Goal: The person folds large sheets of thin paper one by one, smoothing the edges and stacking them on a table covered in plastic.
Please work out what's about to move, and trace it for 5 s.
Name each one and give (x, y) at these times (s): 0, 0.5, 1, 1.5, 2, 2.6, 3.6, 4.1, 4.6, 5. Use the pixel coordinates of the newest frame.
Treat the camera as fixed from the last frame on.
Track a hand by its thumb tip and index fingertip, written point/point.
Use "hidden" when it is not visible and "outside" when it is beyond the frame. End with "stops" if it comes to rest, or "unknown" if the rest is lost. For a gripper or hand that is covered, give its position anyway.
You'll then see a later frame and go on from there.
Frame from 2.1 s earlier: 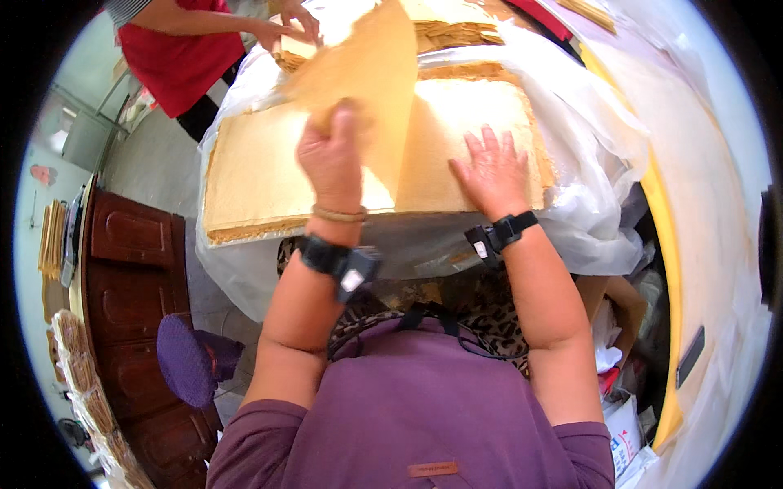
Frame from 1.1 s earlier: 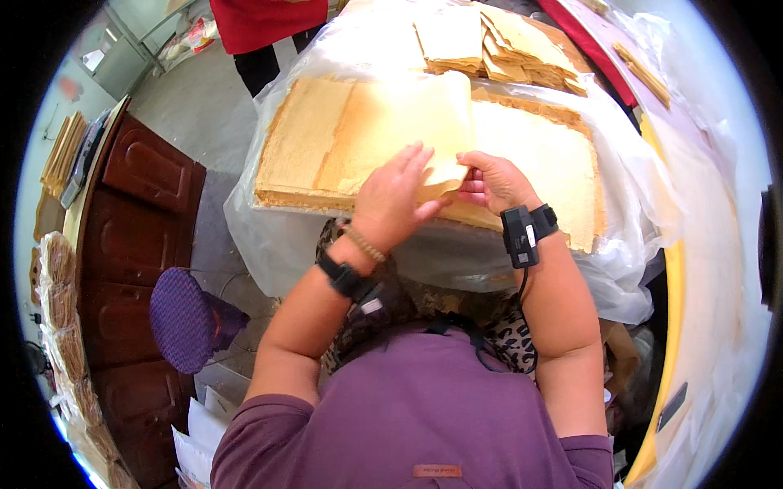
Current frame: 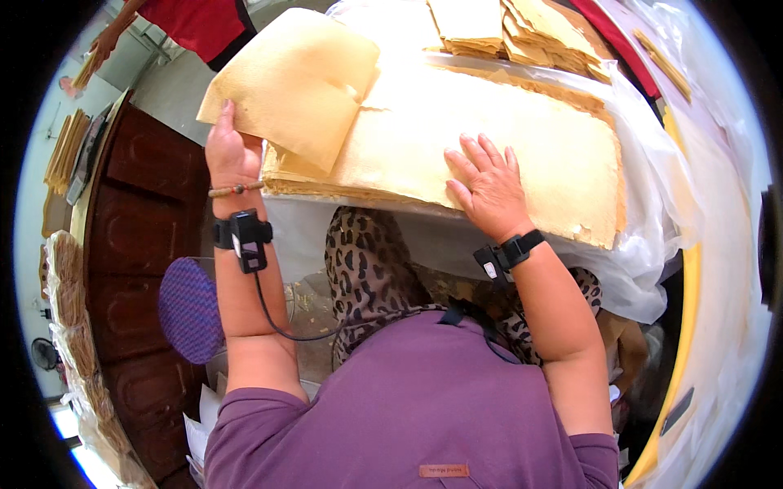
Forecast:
thin yellow paper sheet: (300, 86) (256, 70) (205, 58) (131, 72) (464, 149) (469, 160) (415, 125) (430, 118) (489, 159) (469, 170)
left hand: (228, 98)/(240, 88) (170, 72)/(181, 62) (77, 81)/(88, 69) (96, 58)/(98, 35) (488, 238)/(497, 219) (430, 154)/(407, 143) (346, 100)/(328, 77) (435, 198)/(451, 152) (387, 55)/(396, 59) (376, 150)/(384, 120)
right hand: (452, 180)/(452, 151) (427, 179)/(427, 150) (424, 183)/(424, 150) (425, 178)/(425, 147) (569, 171)/(540, 159) (561, 172)/(540, 163) (451, 170)/(460, 147) (499, 141)/(499, 146) (568, 236)/(536, 242) (503, 235)/(485, 240)

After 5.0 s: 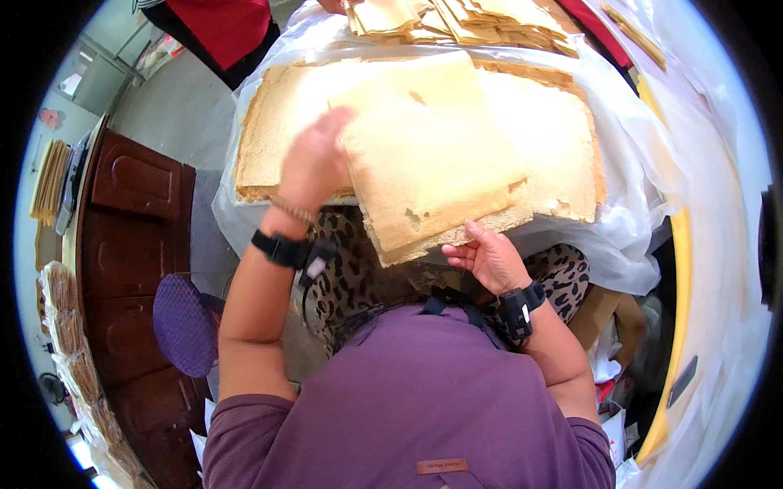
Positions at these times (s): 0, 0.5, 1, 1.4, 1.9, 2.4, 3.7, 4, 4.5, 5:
thin yellow paper sheet: (431, 156) (427, 117) (409, 118) (417, 123) (422, 139) (415, 150) (372, 21) stops
thin yellow paper sheet: (544, 141) (544, 141) (544, 141) (544, 141) (544, 141) (544, 141) (544, 141) (544, 141) (500, 136) (454, 130)
left hand: (341, 148)/(345, 117) (375, 152)/(383, 147) (373, 145)/(352, 115) (369, 167)/(372, 151) (353, 135)/(338, 144) (425, 178)/(412, 125) (452, 108)/(451, 80) (498, 207)/(512, 180) (505, 186)/(508, 177) (518, 179)/(516, 172)
right hand: (476, 218)/(460, 225) (471, 205)/(466, 172) (436, 165)/(437, 133) (492, 146)/(487, 135) (482, 120)/(494, 128) (416, 155)/(421, 115) (519, 150)/(525, 130) (544, 226)/(530, 223) (565, 229)/(550, 211) (546, 210)/(539, 203)

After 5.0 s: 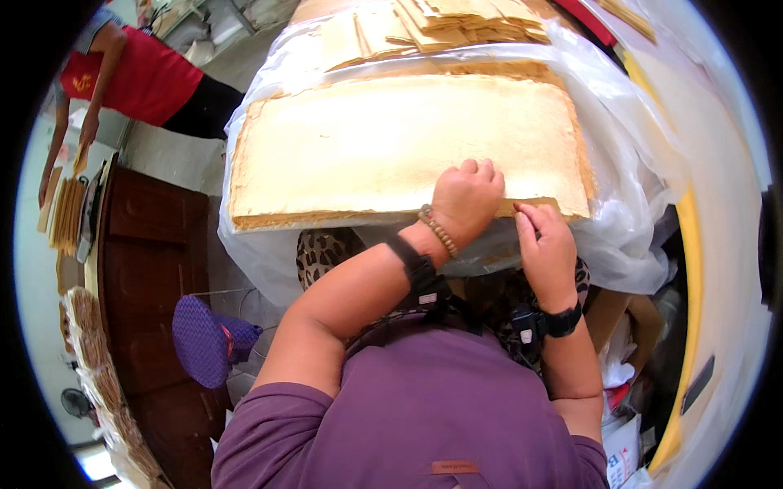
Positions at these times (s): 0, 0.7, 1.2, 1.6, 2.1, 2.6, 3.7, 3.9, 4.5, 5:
thin yellow paper sheet: (410, 144) (419, 137) (416, 133) (417, 136) (389, 139) (386, 128) (317, 115) (321, 141) (322, 141) (301, 143)
left hand: (493, 182)/(489, 175) (480, 161)/(479, 165) (477, 155)/(477, 159) (498, 161)/(496, 162) (496, 148)/(497, 146) (511, 147)/(504, 149) (295, 155)/(311, 153) (289, 176)/(305, 176) (280, 180)/(283, 188) (334, 183)/(323, 151)
right hand: (522, 213)/(516, 205) (504, 171)/(503, 166) (509, 161)/(507, 155) (503, 142)/(502, 134) (505, 132)/(505, 123) (511, 121)/(510, 111) (511, 131)/(512, 112) (474, 122)/(478, 108) (359, 143)/(376, 151) (357, 118)/(360, 124)

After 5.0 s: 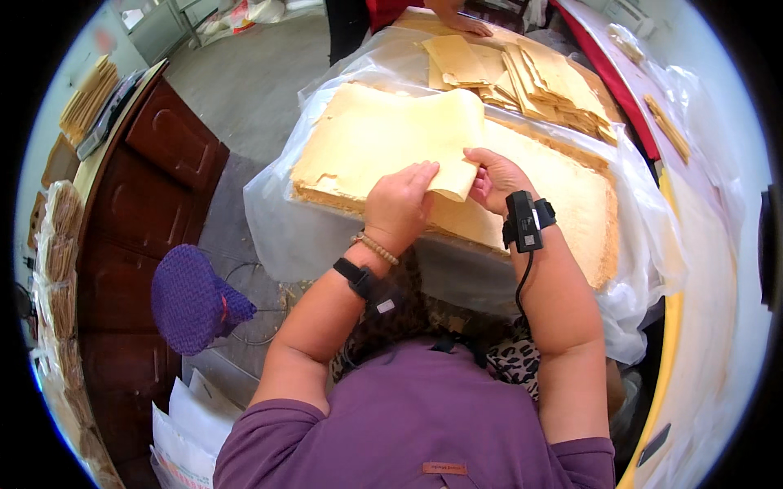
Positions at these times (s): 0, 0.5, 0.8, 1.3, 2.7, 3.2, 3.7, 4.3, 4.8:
thin yellow paper sheet: (391, 141) (356, 83) (328, 26) (462, 100) (461, 166) (463, 159) (469, 189) (484, 191) (465, 188)
left hand: (432, 194)/(438, 162) (326, 90)/(333, 88) outside (343, 13)/(361, 10) (425, 174)/(420, 175) (440, 196)/(451, 164) (412, 164)/(405, 172) (482, 213)/(484, 170) (459, 215)/(454, 164)
right hand: (468, 146)/(462, 152) (443, 183)/(448, 159) (442, 184)/(448, 159) (514, 196)/(495, 180) (474, 213)/(480, 180) (502, 203)/(497, 180) (528, 199)/(524, 202) (517, 187)/(530, 194) (474, 198)/(485, 170)

